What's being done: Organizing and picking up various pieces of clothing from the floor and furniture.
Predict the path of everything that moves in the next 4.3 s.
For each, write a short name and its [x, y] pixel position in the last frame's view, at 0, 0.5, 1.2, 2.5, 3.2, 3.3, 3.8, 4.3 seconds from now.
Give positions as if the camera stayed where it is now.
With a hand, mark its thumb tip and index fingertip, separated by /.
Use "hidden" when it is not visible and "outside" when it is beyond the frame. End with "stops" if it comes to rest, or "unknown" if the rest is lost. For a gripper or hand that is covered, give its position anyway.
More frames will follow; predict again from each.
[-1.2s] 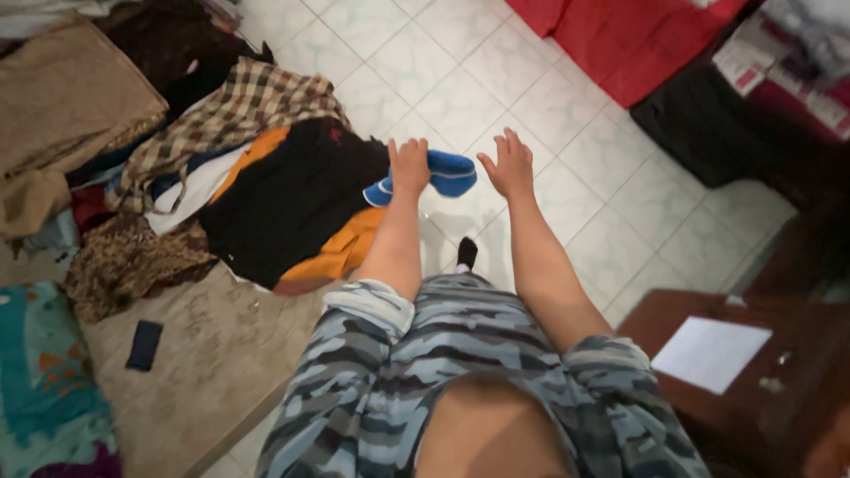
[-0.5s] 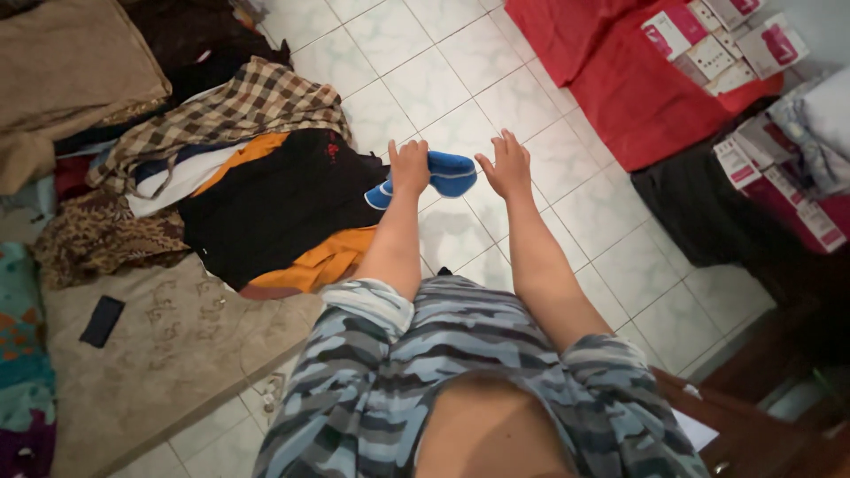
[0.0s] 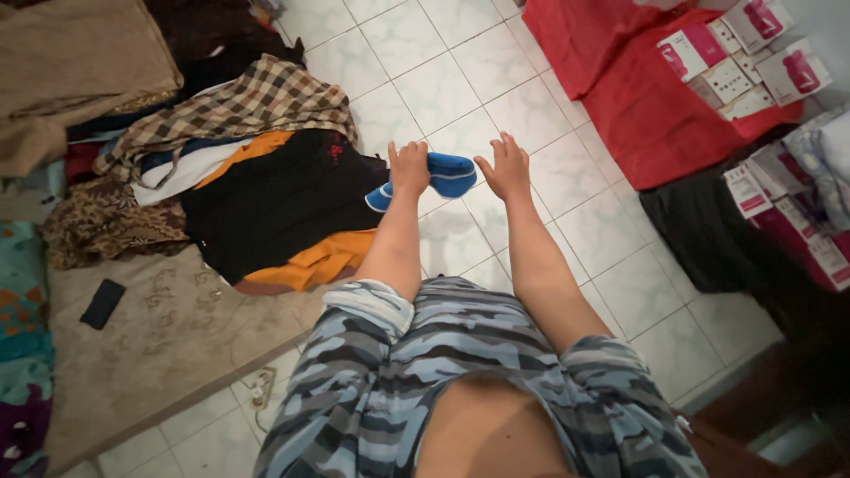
blue sock with white trim: [432, 177] [438, 174] [436, 166] [410, 109] [381, 100] [376, 101] [359, 94] [356, 70]
left hand: [420, 163]/[425, 149] [424, 162]/[429, 147] [425, 151]/[429, 135] [400, 98]/[402, 82] [368, 90]/[369, 75] [363, 90]/[365, 77] [343, 82]/[343, 70] [340, 59]/[336, 44]
right hand: [475, 157]/[492, 139] [479, 155]/[497, 136] [479, 146]/[498, 125] [449, 85]/[467, 66] [416, 72]/[432, 50] [410, 70]/[426, 48] [389, 57]/[401, 33] [383, 30]/[393, 2]

